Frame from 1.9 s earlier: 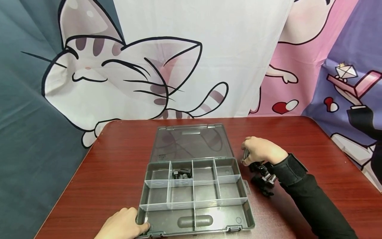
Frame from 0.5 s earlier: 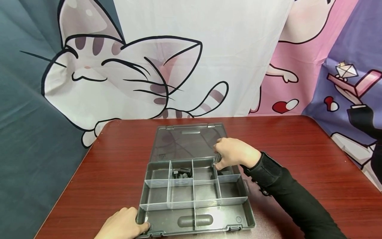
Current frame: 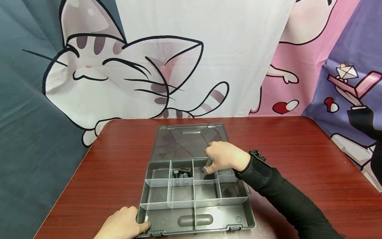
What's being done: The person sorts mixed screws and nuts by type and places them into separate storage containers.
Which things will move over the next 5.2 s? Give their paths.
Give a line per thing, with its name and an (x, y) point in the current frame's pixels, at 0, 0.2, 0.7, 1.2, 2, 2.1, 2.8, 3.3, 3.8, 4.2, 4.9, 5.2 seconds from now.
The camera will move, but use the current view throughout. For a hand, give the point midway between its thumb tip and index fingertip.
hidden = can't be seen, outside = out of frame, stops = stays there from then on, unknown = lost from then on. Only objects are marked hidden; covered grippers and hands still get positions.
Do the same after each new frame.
silver hex bolt: (207, 165) (204, 167) (202, 169) (201, 174) stops
right hand: (204, 166) (202, 169) (199, 171) (197, 165) (206, 162) (208, 163) (228, 161) (242, 160) (256, 164) (260, 168) (261, 177) (262, 178)

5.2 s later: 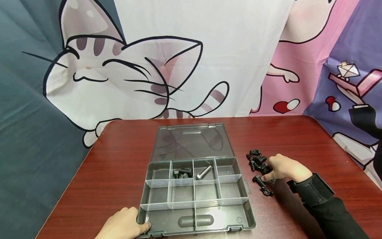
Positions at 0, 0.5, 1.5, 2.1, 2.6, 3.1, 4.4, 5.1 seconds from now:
silver hex bolt: (266, 179) (265, 178) (265, 176) (262, 170) (258, 166) (251, 164) (229, 164) (219, 166)
right hand: (262, 178) (263, 178) (265, 175) (264, 167) (260, 163) (252, 162) (230, 161) (219, 161)

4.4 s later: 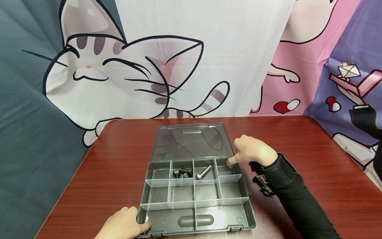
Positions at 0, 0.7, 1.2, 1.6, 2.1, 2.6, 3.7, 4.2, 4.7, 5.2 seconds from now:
silver hex bolt: (230, 164) (219, 166) (211, 168) (205, 171) (201, 173) (198, 174) (202, 172) stops
right hand: (231, 161) (219, 161) (211, 164) (206, 167) (201, 167) (198, 169) (205, 163) (213, 159) (221, 158) (232, 157)

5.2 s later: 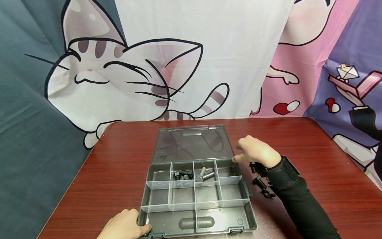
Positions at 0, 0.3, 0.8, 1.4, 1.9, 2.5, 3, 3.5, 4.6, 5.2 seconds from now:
silver hex bolt: (275, 179) (275, 179) (275, 179) (275, 179) (275, 179) (274, 182) (275, 183) (274, 183) (271, 178) (265, 172)
right hand: (232, 158) (241, 159) (252, 160) (259, 165) (265, 171) (268, 179) (270, 181) (270, 182) (271, 177) (266, 170)

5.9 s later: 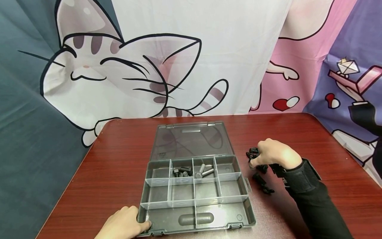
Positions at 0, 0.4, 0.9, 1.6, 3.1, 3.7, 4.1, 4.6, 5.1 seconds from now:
silver hex bolt: (252, 165) (244, 164) (234, 163) (218, 163) (200, 165) (201, 164) (204, 164) stops
right hand: (254, 162) (247, 160) (236, 160) (219, 161) (200, 161) (200, 160) (203, 159) (211, 157) (225, 156)

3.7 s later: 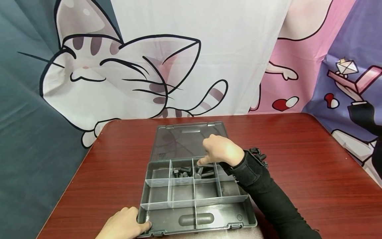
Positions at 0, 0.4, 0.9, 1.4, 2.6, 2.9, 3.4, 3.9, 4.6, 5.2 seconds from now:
right hand: (200, 161) (203, 159) (211, 158) (224, 156) (249, 158) (251, 160) (251, 161) (250, 161) (249, 162) (247, 164)

